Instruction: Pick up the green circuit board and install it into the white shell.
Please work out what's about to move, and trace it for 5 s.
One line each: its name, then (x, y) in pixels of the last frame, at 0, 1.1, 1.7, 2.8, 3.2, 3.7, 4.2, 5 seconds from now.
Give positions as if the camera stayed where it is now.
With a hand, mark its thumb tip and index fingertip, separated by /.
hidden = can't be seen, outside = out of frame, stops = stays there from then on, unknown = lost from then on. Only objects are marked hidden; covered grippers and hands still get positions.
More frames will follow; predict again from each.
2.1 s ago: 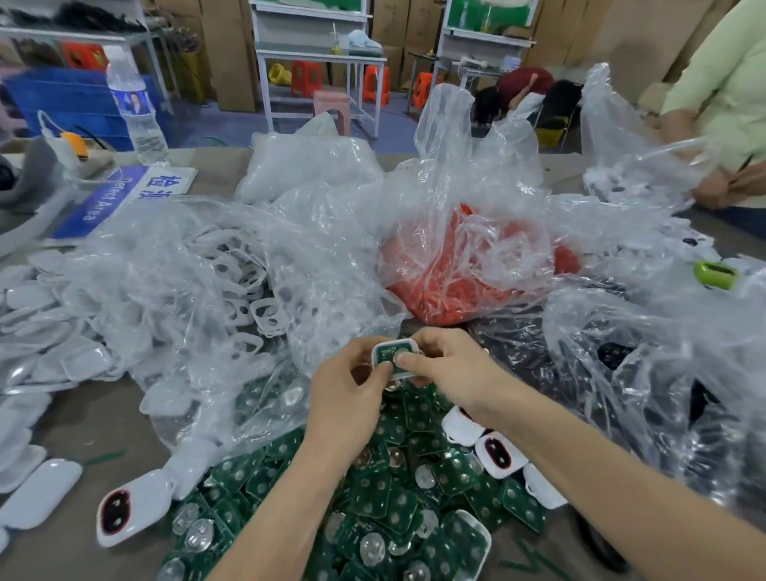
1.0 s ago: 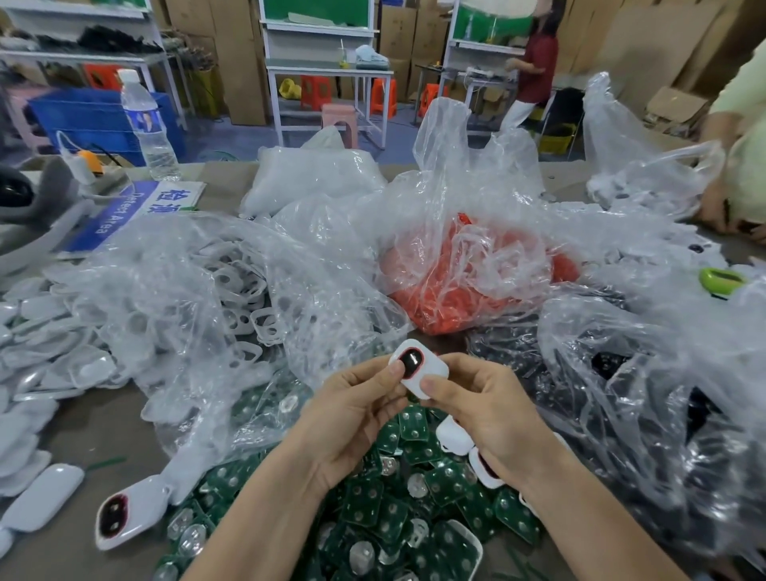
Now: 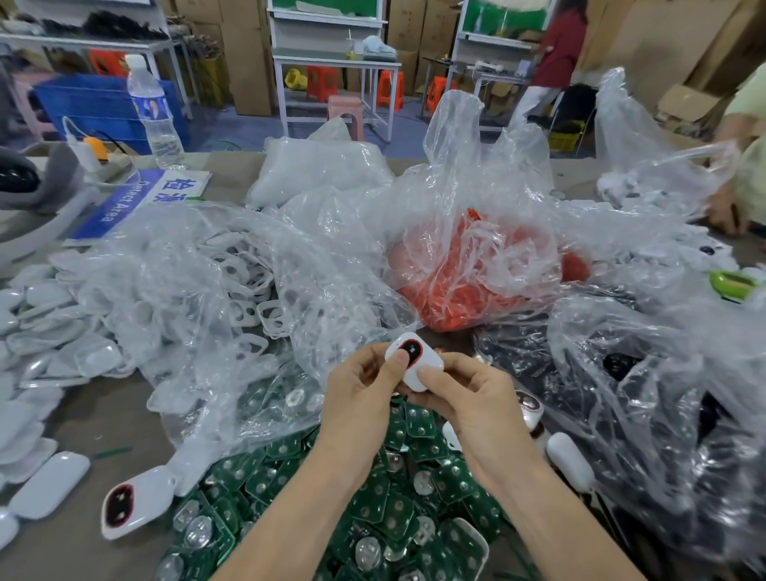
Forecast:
white shell with red-rimmed black window: (414, 361) (424, 385) (419, 380) (419, 372) (423, 376) (420, 379) (420, 379) (428, 387)
left hand: (407, 349)/(419, 356) (412, 379)/(426, 360) (409, 374)/(420, 362) (413, 367)/(419, 359) (419, 370)/(425, 358) (420, 365)/(422, 365) (414, 365)/(418, 365) (427, 382)/(435, 373)
right hand: (416, 370)/(409, 364) (424, 394)/(423, 376) (414, 386)/(414, 374) (418, 375)/(411, 376) (420, 382)/(404, 379) (424, 387)/(410, 379) (427, 386)/(406, 378) (429, 393)/(416, 388)

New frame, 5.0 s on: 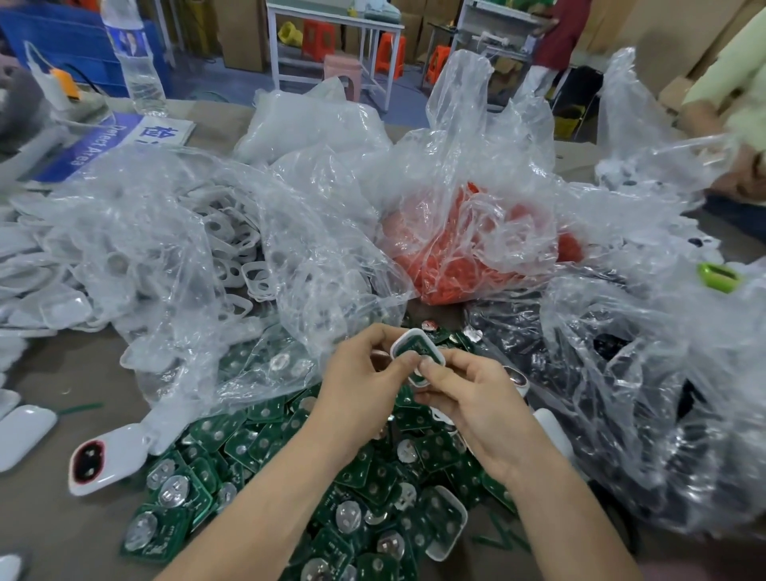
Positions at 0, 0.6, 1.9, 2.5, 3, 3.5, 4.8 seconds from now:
white shell with red-rimmed black window: (418, 357) (430, 347) (441, 354) (439, 352) (444, 348) (430, 351) (444, 347)
green circuit board with coin battery: (418, 356) (430, 348) hidden hidden hidden (432, 351) (477, 347)
left hand: (417, 352)/(425, 344) (415, 349)/(427, 330) (430, 341)/(440, 343) (414, 333)/(441, 336) (426, 344)/(441, 341) (419, 353)/(431, 323) (433, 352)/(456, 322)
right hand: (418, 364)/(405, 358) (419, 361)/(431, 358) (450, 360)/(441, 349) (463, 357)/(444, 345) (467, 350)/(461, 336) (449, 364)/(454, 348) (477, 348)/(479, 340)

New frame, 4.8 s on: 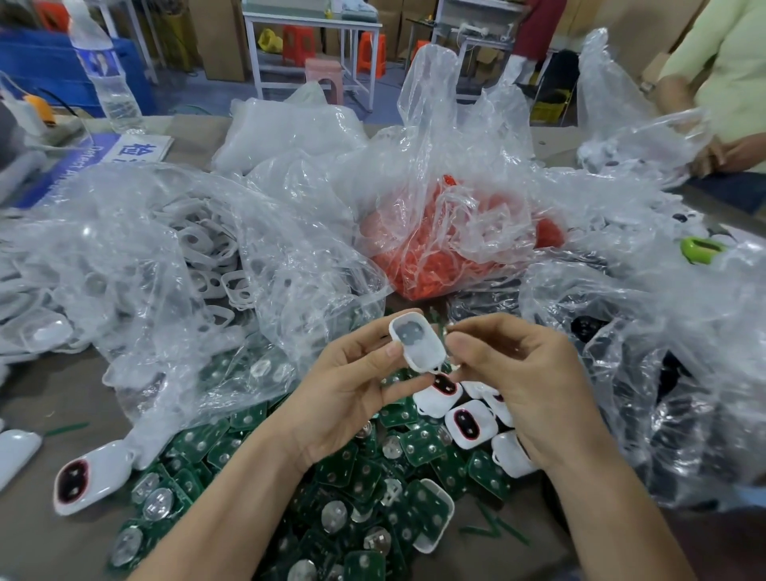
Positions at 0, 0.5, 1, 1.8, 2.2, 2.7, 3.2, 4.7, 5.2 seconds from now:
white shell with red-rimmed black window: (418, 341) (417, 344) (419, 348) (419, 347) (418, 342) (417, 343) (408, 348) (389, 357) (395, 353)
green circuit board with coin battery: (445, 339) (420, 339) (421, 345) (421, 344) (420, 338) (418, 342) (463, 313) (432, 359) (411, 353)
left hand: (405, 347)/(429, 316) (412, 348)/(433, 314) (411, 353)/(435, 320) (411, 351)/(433, 317) (408, 349)/(430, 316) (407, 348)/(431, 317) (401, 348)/(419, 310) (397, 362)/(403, 339) (389, 377)/(414, 331)
right hand: (445, 339)/(448, 331) (418, 358)/(432, 341) (420, 363)/(431, 349) (418, 361)/(428, 349) (421, 352)/(430, 343) (415, 357)/(426, 349) (481, 317)/(453, 314) (425, 376)/(436, 343) (400, 371)/(418, 346)

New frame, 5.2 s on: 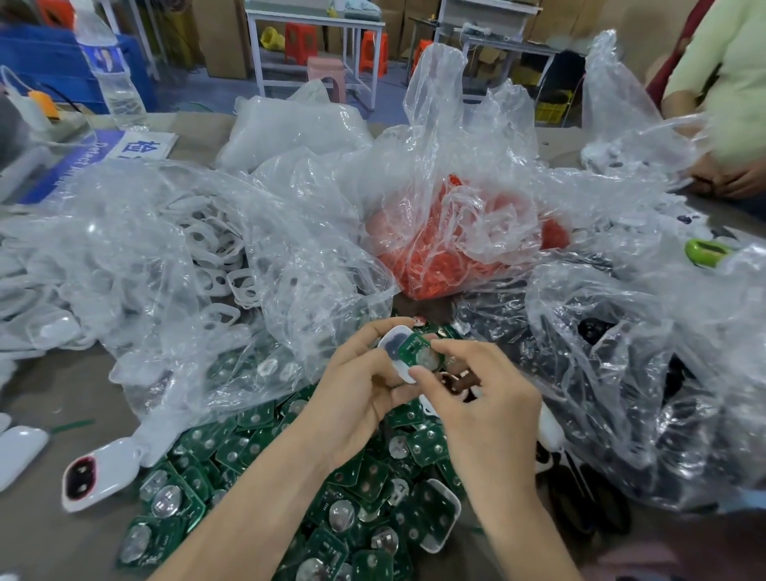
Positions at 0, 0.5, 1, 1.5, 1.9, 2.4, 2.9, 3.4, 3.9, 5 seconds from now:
white shell with red-rimmed black window: (402, 352) (403, 351) (406, 354) (407, 354) (416, 355) (423, 358) (424, 362) (424, 364) (423, 365) (425, 359)
left hand: (396, 376)/(422, 330) (394, 378)/(427, 332) (396, 365)/(427, 329) (396, 357)/(431, 330) (403, 355)/(430, 333) (410, 353)/(422, 347) (414, 363)/(425, 354) (417, 364)/(422, 361) (413, 365)/(429, 349) (417, 372)/(432, 337)
right hand: (408, 371)/(426, 345) (402, 364)/(419, 349) (400, 365)/(412, 352) (403, 364)/(411, 354) (415, 361)/(430, 342) (421, 359)/(423, 348) (423, 363)/(424, 359) (422, 361)/(417, 359) (420, 366)/(422, 360) (433, 372)/(433, 347)

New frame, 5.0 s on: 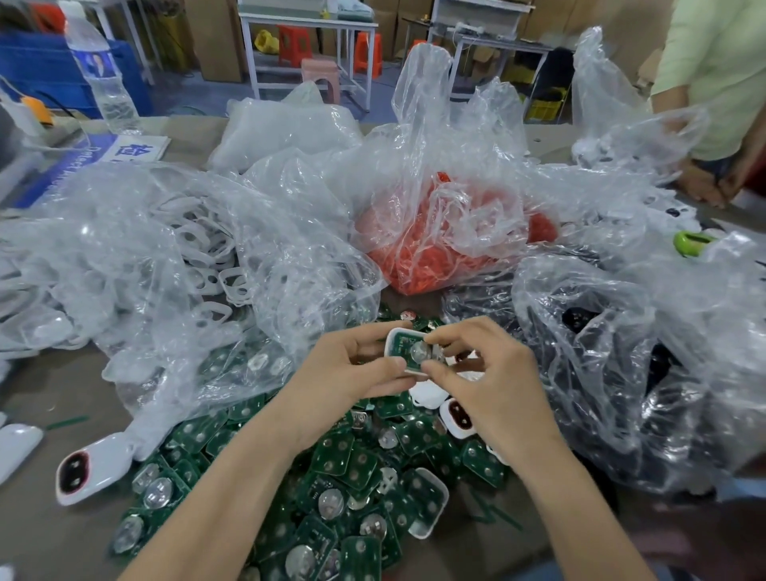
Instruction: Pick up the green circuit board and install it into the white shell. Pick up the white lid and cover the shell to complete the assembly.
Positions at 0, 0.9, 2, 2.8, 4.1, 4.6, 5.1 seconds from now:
white shell with red-rimmed black window: (412, 351) (403, 354) (408, 357) (406, 356) hidden hidden (383, 344)
green circuit board with coin battery: (415, 351) (404, 355) (409, 355) (406, 354) hidden hidden (383, 343)
plain white lid: hidden hidden hidden hidden hidden outside (346, 286)
left hand: (404, 364)/(418, 330) (395, 339)/(435, 343) (398, 340)/(440, 347) (404, 358)/(411, 342) unknown
right hand: (419, 364)/(419, 339) (405, 375)/(405, 350) (406, 378)/(408, 356) (407, 358)/(412, 340) unknown

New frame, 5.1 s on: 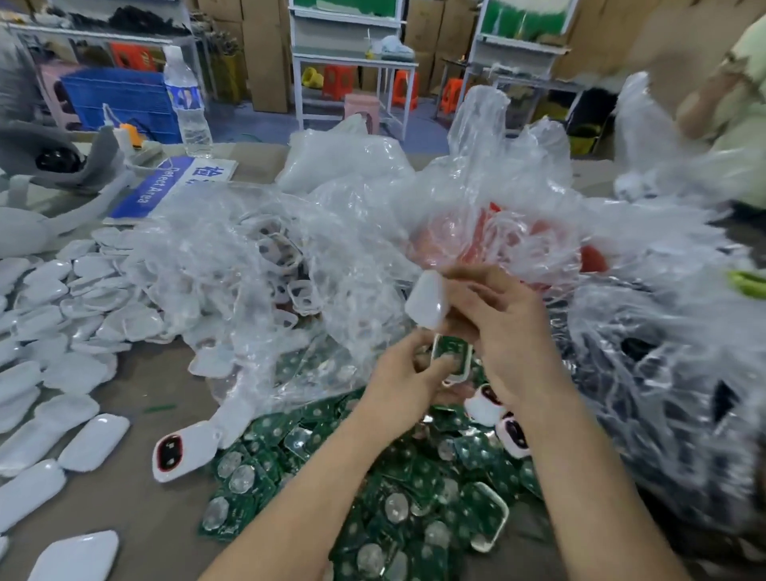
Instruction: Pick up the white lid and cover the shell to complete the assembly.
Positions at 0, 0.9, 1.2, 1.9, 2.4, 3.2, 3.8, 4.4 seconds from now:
white shell with red-rimmed black window: (451, 358) (450, 354) (447, 351) (450, 352) (449, 352) (447, 349) (459, 354) (530, 390)
green circuit board with coin battery: (451, 357) (444, 348) (441, 344) hidden hidden hidden hidden hidden
plain white lid: (427, 300) (474, 350) (470, 351) (453, 348) (450, 348) (447, 346) (459, 352) (531, 385)
left hand: (450, 356)/(456, 352) (451, 358)/(460, 328) (449, 357)/(459, 329) (448, 343)/(455, 334) (446, 341)/(454, 334) (436, 338)/(447, 329) (464, 349)/(454, 344) (508, 382)/(538, 383)
right hand: (440, 285)/(439, 274) (473, 358)/(479, 335) (461, 361)/(477, 335) (447, 360)/(458, 333) (444, 364)/(458, 332) (463, 353)/(468, 333) (469, 353)/(469, 354) (551, 391)/(522, 365)

